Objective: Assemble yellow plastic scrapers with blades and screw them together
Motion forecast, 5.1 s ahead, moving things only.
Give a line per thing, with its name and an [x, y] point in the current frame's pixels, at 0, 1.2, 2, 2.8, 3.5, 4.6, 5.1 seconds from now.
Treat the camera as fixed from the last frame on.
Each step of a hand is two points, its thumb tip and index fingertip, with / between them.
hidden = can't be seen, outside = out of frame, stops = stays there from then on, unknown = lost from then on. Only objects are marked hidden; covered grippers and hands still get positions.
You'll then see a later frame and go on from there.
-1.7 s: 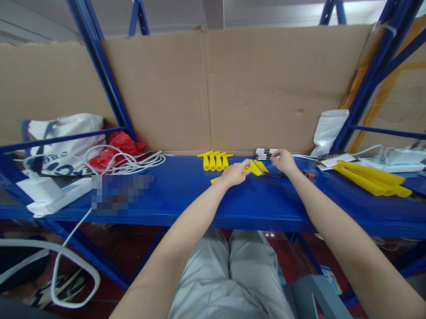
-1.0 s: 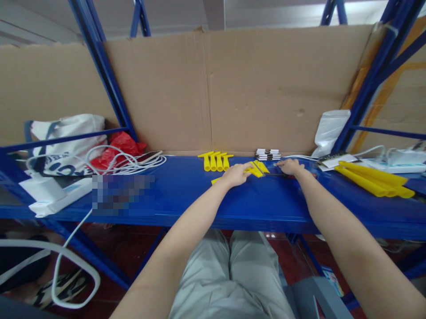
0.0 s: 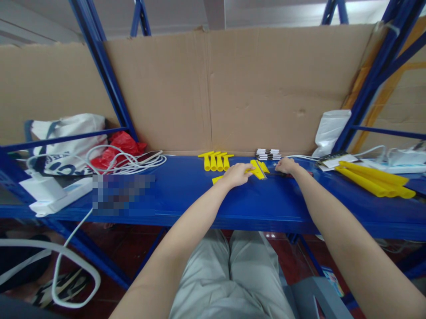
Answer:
yellow plastic scraper: [242, 174] [241, 174] [240, 174] [240, 172] [235, 173] [234, 178] [234, 178]
left hand: [251, 174]/[255, 170] [251, 173]/[255, 170] [251, 173]/[255, 169] [250, 171]/[253, 166] [243, 171]/[248, 159] [243, 176]/[248, 171] [243, 176]/[248, 172]

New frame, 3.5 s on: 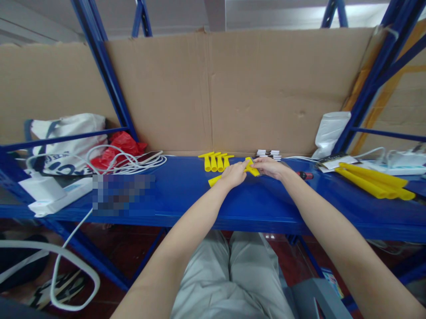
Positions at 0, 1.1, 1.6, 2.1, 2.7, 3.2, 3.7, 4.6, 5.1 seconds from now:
red and black screwdriver: [299, 175] [299, 175] [299, 175] [299, 175] [299, 175] [299, 175] [299, 175] [299, 175] [286, 174]
left hand: [243, 172]/[249, 160] [244, 177]/[248, 172] [243, 177]/[248, 173] [243, 169]/[250, 166] [244, 165]/[242, 165] [245, 166]/[244, 164] [247, 165]/[244, 163] [248, 164]/[244, 163] [240, 165]/[239, 163]

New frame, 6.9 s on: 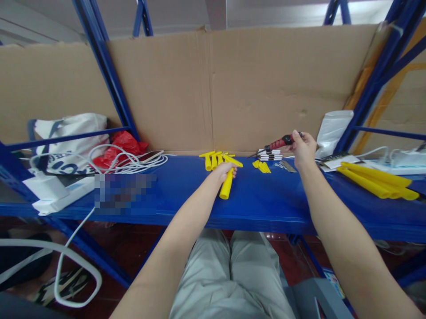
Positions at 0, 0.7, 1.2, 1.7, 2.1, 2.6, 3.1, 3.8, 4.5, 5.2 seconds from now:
red and black screwdriver: [276, 145] [270, 147] [271, 147] [268, 148] stops
right hand: [292, 128]/[294, 135] [285, 132]/[287, 137] [285, 131]/[288, 137] [282, 137]/[281, 136] [282, 140]/[280, 137] [280, 132]/[280, 137] [280, 133]/[285, 141] stops

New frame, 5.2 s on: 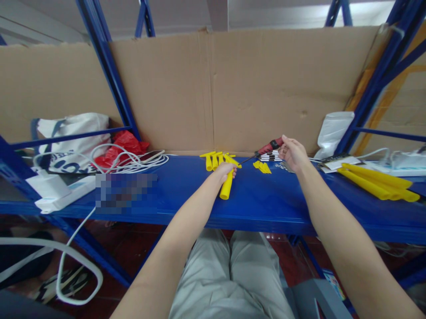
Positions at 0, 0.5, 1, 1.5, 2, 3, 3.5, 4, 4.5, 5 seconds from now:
right hand: [281, 135]/[285, 142] [281, 133]/[283, 141] [282, 133]/[283, 142] [280, 135]/[286, 143] [281, 134]/[281, 141] [279, 134]/[288, 146] [277, 136]/[280, 143] [277, 136]/[284, 144] [279, 135]/[286, 144] [274, 141]/[283, 148]

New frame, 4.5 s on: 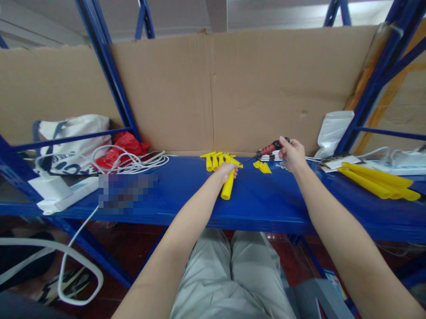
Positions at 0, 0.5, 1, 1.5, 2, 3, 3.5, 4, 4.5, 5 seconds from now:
red and black screwdriver: [269, 149] [268, 156] [253, 172] [249, 174] stops
left hand: [238, 167]/[239, 164] [239, 166]/[240, 164] [241, 170]/[244, 161] [241, 171]/[244, 163] [240, 170]/[245, 164] [243, 170]/[248, 164] [243, 170]/[248, 164] [244, 170]/[249, 164] [246, 168]/[252, 162] [247, 169]/[252, 162]
right hand: [280, 135]/[287, 143] [275, 141]/[284, 147] [259, 169]/[266, 172] [255, 172]/[263, 175] [283, 170]/[278, 166] [276, 167]/[274, 168] [274, 171]/[275, 172] [274, 169]/[274, 170] [255, 163]/[255, 164] [256, 164]/[255, 166]

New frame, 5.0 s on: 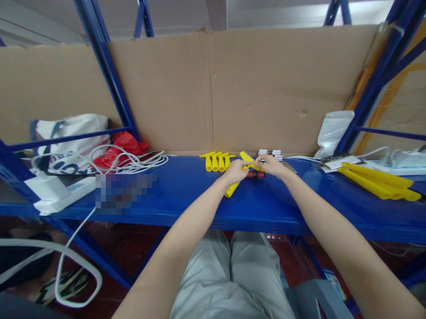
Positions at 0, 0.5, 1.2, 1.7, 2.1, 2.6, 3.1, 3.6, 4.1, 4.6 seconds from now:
left hand: [247, 169]/[252, 162] [247, 169]/[253, 161] [246, 164]/[250, 156] [241, 171]/[251, 159] [240, 170]/[249, 158] [245, 165]/[241, 152] [246, 165]/[241, 152] [247, 165]/[241, 152] [248, 166]/[244, 155] [247, 167]/[244, 155]
right hand: [256, 164]/[255, 166] [255, 163]/[255, 165] [254, 158]/[253, 159] [255, 161]/[253, 162] [261, 158]/[258, 158] [284, 166]/[283, 168] [284, 167]/[283, 168] [280, 168]/[283, 169] [279, 170]/[281, 166] [278, 170]/[278, 167]

